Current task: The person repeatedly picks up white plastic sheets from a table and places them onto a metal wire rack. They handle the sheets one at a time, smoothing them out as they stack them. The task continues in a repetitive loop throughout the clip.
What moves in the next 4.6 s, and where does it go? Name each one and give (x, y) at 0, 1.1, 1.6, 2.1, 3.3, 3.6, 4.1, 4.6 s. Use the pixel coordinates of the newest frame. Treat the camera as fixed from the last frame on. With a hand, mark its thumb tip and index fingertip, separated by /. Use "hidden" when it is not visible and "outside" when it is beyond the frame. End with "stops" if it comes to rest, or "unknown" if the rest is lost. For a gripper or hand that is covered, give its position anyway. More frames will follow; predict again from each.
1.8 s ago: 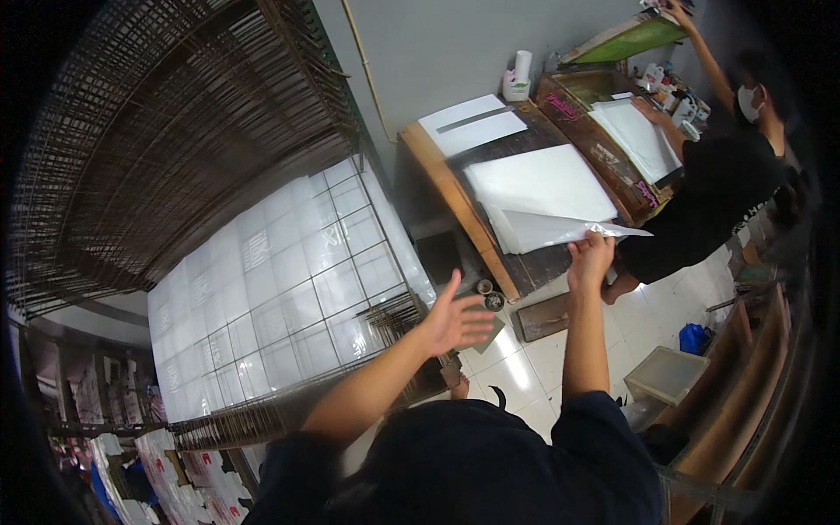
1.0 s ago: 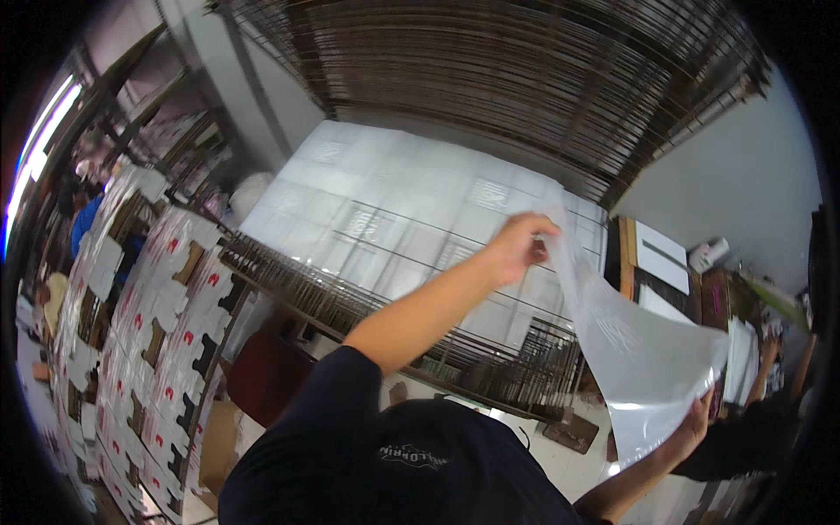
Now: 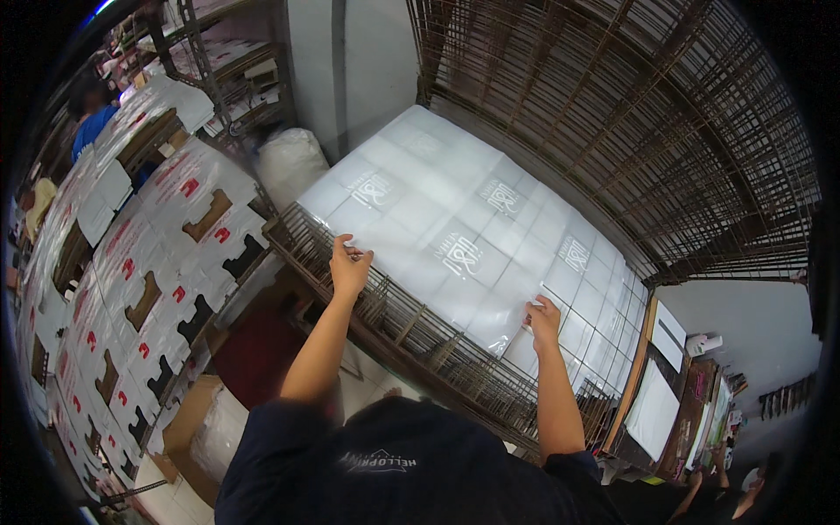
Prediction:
white printed plastic sheet: hidden hidden hidden (679, 413) (655, 411) (668, 426) (655, 504) (613, 342)
left hand: (371, 254)/(350, 236) (352, 277)/(332, 258) (368, 284)/(350, 263) (468, 315)/(457, 286) (573, 399)/(577, 379) (634, 427)/(611, 432) (635, 431)/(634, 429) (537, 306)/(536, 289)
right hand: (528, 304)/(533, 298) (527, 301)/(534, 293) (542, 310)/(551, 305) (640, 429)/(639, 429) (638, 433)/(635, 435) (670, 463)/(671, 464) (673, 521)/(685, 511) (663, 403)/(671, 380)

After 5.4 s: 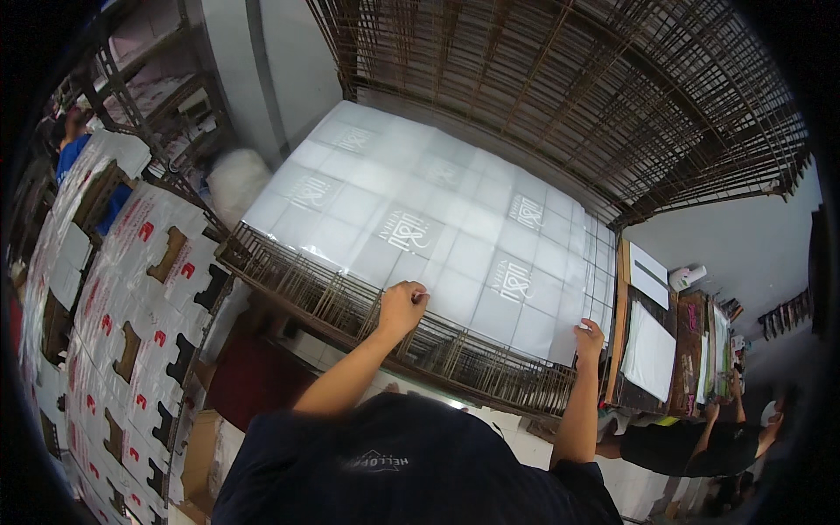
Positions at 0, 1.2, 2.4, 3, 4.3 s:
white printed plastic sheet: hidden hidden hidden (704, 365) (673, 428)
left hand: (427, 297)/(421, 292) (420, 298)/(417, 294) (511, 386)/(518, 373) (544, 409)/(550, 397) (638, 353)/(632, 392)
right hand: (575, 329)/(581, 321) (571, 327)/(576, 324) (584, 426)/(580, 426) (648, 423)/(639, 404) (693, 459)/(699, 450)

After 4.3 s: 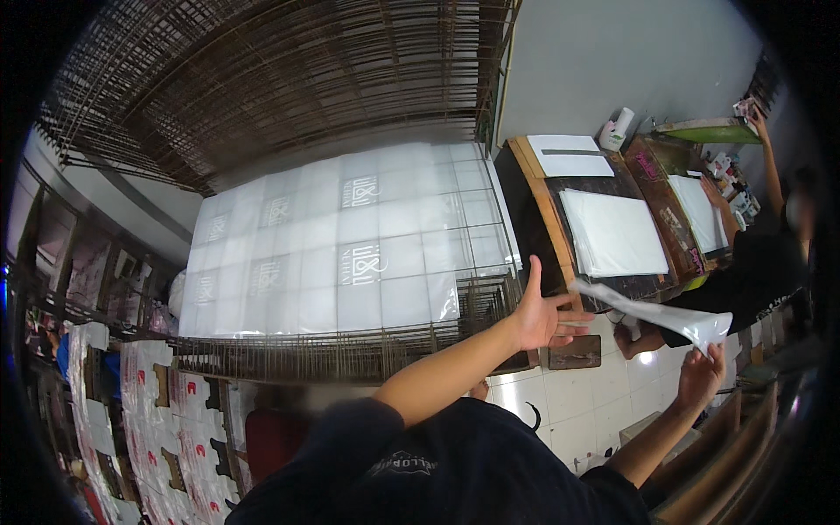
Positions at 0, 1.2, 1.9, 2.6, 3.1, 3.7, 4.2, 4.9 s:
white printed plastic sheet: (663, 315) (477, 178) (448, 201) stops
white printed plastic sheet: hidden hidden hidden hidden hidden hidden (689, 199) (622, 249)
metal wire rack tray: hidden hidden hidden hidden hidden (286, 59) (342, 12) (390, 129)
left hand: (534, 261)/(576, 301) (409, 227)/(400, 203) (409, 256)/(400, 248) (408, 261)/(398, 263) (365, 246)/(353, 251) (340, 16)/outside outside (294, 149)/(288, 131)
right hand: (710, 345)/(715, 328) (579, 218)/(569, 192) (516, 250)/(525, 231) (514, 249)/(522, 233) (512, 250)/(524, 234) (571, 271)/(576, 269) (609, 309)/(606, 314) (622, 296)/(606, 278)

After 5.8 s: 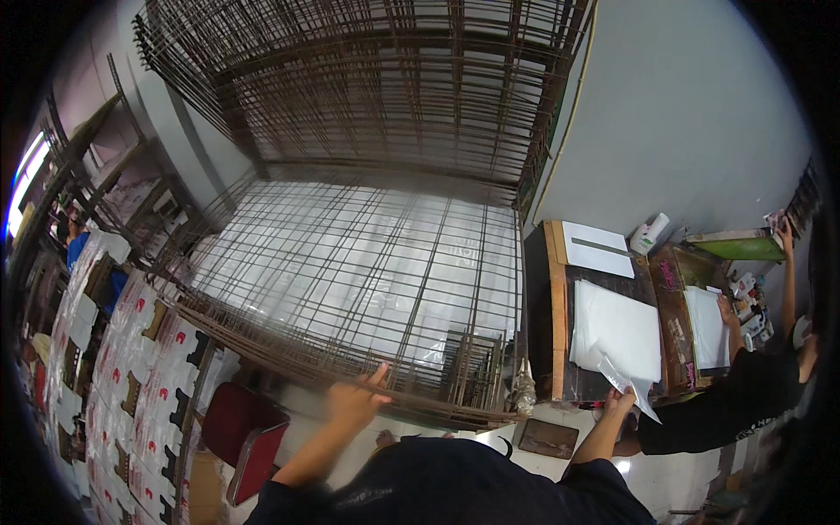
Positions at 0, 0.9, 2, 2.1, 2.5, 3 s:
white printed plastic sheet: (619, 352) (633, 358) (235, 283) (180, 284) (181, 234) (260, 197)
metal wire rack tray: (361, 276) (217, 216) stops
metal wire rack tray: (361, 269) (339, 256) (289, 105) (272, 109) (246, 123) (238, 119)
left hand: (391, 395)/(382, 365) (400, 367)/(346, 368) (220, 66)/(223, 21) (217, 63)/(222, 20) (198, 71)/(198, 37) (199, 71)/(192, 38)
right hand: (629, 386)/(629, 381) (676, 390)/(678, 387) (200, 270)/(185, 274) (170, 267)/(160, 275) (210, 194)/(200, 182) (289, 216)/(296, 202)

